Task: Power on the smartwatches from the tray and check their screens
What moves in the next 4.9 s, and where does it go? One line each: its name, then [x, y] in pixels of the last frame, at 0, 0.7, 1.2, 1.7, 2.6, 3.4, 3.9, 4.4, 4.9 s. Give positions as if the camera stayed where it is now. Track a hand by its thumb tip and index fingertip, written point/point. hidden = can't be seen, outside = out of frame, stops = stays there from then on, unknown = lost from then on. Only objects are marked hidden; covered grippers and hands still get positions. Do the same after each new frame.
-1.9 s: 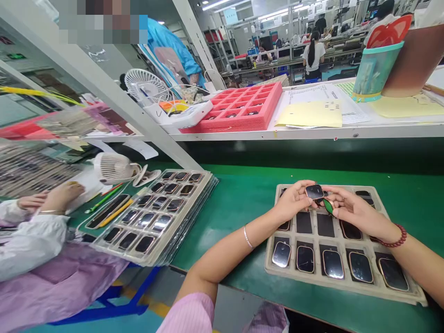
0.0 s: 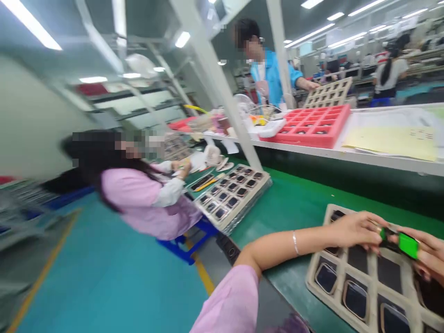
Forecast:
gold-rimmed smartwatch: [386, 236] [386, 236] [379, 224] [375, 227] [365, 252] stops
gold-rimmed smartwatch: hidden hidden [406, 236] [404, 246] hidden [392, 269] stops
gold-rimmed smartwatch: [432, 294] [432, 294] [432, 294] [432, 294] [436, 291] [404, 222] [419, 231] [412, 235] [413, 240]
left hand: [390, 244]/[392, 228] [386, 242]/[389, 226] [382, 229]/[382, 218] [384, 236]/[383, 224] outside/[437, 281] [425, 236]/[414, 220] [431, 234]/[426, 224] [414, 248]/[428, 236] [422, 239]/[428, 242]

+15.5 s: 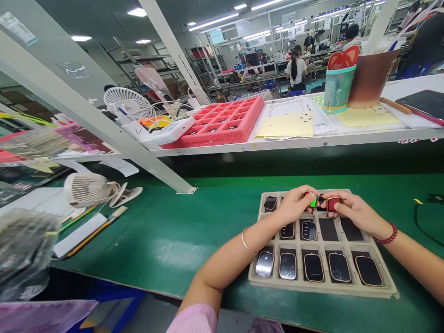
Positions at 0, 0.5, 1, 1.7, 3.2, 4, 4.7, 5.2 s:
left hand: [319, 194]/[320, 198] [320, 193]/[321, 198] [320, 193]/[321, 198] [321, 197]/[321, 196] [316, 205]/[321, 192] [320, 193]/[323, 196] [315, 205]/[324, 191] [316, 209]/[325, 193]
right hand: [331, 204]/[322, 198] [332, 204]/[323, 199] [331, 204]/[323, 199] [332, 204]/[322, 199] [331, 208]/[325, 199] [333, 203]/[329, 206] [333, 201]/[328, 199] [333, 204]/[327, 200]

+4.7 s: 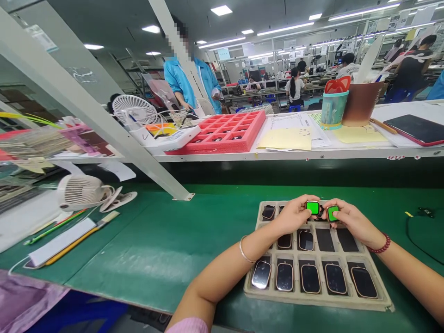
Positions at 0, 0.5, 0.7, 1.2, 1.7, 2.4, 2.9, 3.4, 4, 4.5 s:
gold-rimmed smartwatch: [313, 207] [313, 208] [313, 208] [311, 208] [310, 203] [303, 193] [312, 205] [313, 209] stops
gold-rimmed smartwatch: [333, 214] [334, 214] [333, 213] [331, 213] [331, 209] [342, 197] [333, 212] [333, 215] stops
left hand: [313, 215]/[321, 201] [313, 219]/[322, 203] [316, 217]/[322, 203] [315, 215]/[320, 203] [316, 217]/[317, 196] [298, 186]/[315, 198] [317, 217]/[320, 199] stops
right hand: [330, 211]/[325, 209] [329, 214]/[324, 210] [330, 215]/[322, 208] [330, 216]/[320, 206] [329, 217]/[323, 195] [348, 193]/[329, 199] [328, 218]/[322, 204] [328, 219]/[321, 210] stops

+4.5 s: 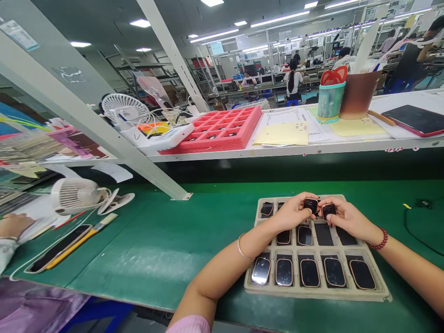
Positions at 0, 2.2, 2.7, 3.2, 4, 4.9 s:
gold-rimmed smartwatch: [310, 206] [232, 306] hidden [283, 206] [299, 201] [299, 202]
gold-rimmed smartwatch: [329, 211] hidden [336, 306] [323, 232] [318, 201] [318, 203]
left hand: [314, 214]/[319, 200] outside/[277, 287] unknown

